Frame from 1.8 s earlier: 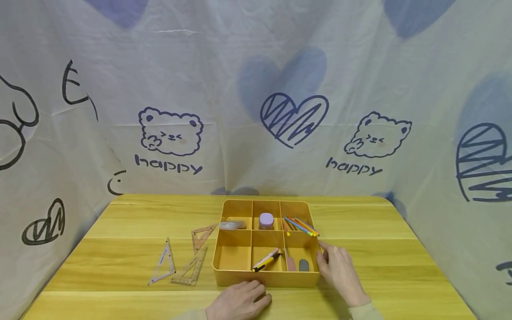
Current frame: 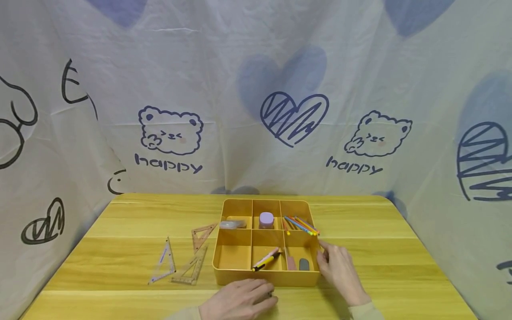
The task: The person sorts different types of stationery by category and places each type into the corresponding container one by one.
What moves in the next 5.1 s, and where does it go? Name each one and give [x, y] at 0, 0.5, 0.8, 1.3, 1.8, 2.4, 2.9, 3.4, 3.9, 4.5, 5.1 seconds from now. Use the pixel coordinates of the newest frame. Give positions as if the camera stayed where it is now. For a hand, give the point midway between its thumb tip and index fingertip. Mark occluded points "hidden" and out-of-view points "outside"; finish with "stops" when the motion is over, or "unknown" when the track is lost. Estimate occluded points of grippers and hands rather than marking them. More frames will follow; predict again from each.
white eraser: [270, 294] [273, 290] [274, 288] [282, 270] [290, 259] [295, 262] [299, 265] stops
left hand: [271, 304] [276, 301] [276, 284] [284, 265] [291, 254] [293, 249] [244, 226] [193, 221] [185, 226] [195, 229] [206, 229]

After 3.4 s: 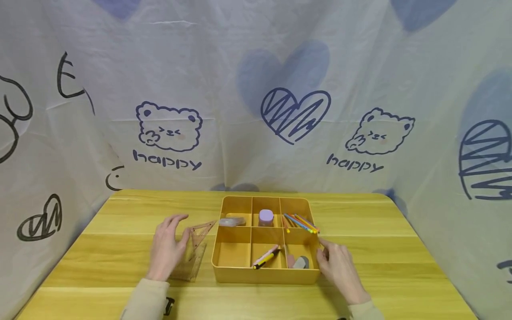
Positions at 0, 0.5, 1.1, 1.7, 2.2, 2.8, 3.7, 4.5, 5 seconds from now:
pink transparent set square: [200, 232] [200, 232] [200, 232] [206, 228] [209, 227] [211, 226] hidden [211, 221] [197, 209]
left hand: [192, 219] [184, 224] [194, 226] [205, 227] [206, 232] [206, 228] [210, 227] [207, 224] [200, 210]

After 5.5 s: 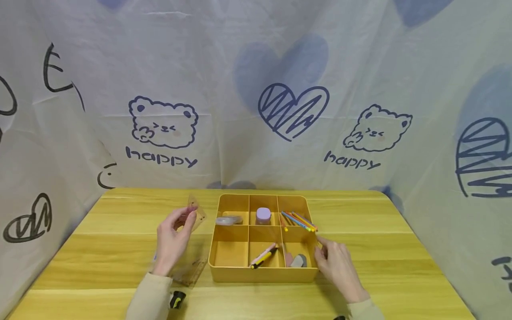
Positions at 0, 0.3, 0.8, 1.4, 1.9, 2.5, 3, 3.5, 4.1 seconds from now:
pink transparent set square: [194, 214] [207, 219] [224, 237] [225, 250] [225, 253] stops
left hand: [199, 208] [207, 212] [221, 222] [222, 234] [225, 239] [224, 237] [205, 228] [195, 262] [198, 265]

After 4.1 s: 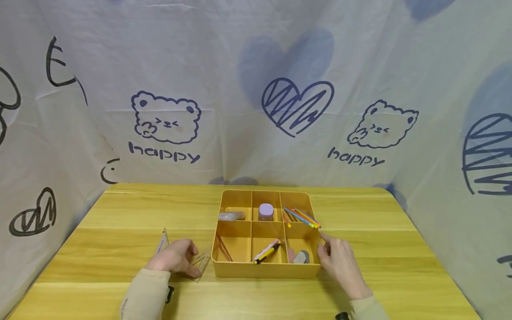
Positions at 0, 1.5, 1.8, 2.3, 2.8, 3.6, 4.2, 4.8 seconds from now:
brown-tinted transparent set square: [197, 266] [201, 238] [198, 223] [200, 215] [197, 209] [199, 205] [205, 210] [217, 217]
left hand: [201, 260] [203, 234] [203, 225] [207, 215] [202, 203] [203, 201] [211, 204] [224, 213]

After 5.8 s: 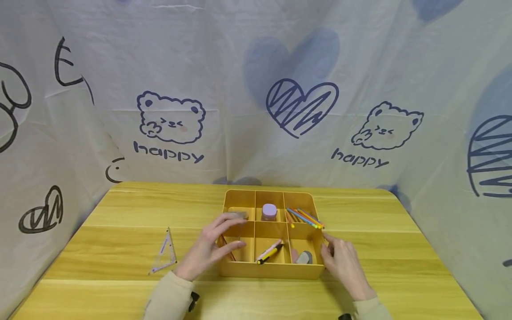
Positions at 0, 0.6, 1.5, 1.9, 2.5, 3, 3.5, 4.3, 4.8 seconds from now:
brown-tinted transparent set square: [233, 236] [239, 246] [245, 248] stops
clear set square with purple label: [165, 254] [165, 254] [165, 254] [173, 235] [182, 234] [186, 247] [187, 251] [186, 252] [187, 243]
left hand: [245, 230] [246, 238] [190, 236] [192, 246] [195, 247] [196, 250] [195, 249] [198, 255] [200, 259]

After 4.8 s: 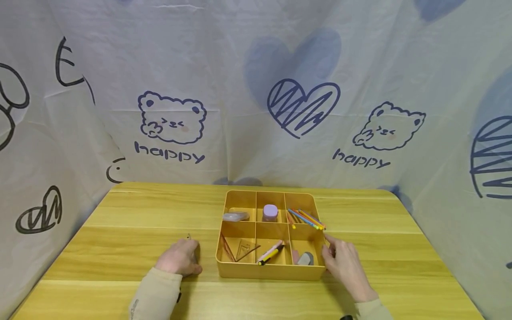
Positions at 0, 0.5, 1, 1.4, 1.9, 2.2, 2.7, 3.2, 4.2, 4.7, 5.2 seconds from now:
clear set square with purple label: [188, 244] [188, 241] [189, 242] [189, 244] [193, 234] [189, 223] [194, 219] [197, 223] [226, 241] [228, 249] [228, 249]
left hand: [201, 259] [202, 249] [194, 237] [188, 241] [197, 224] [194, 216] [189, 208] [191, 199] [227, 227] [221, 232] [215, 223]

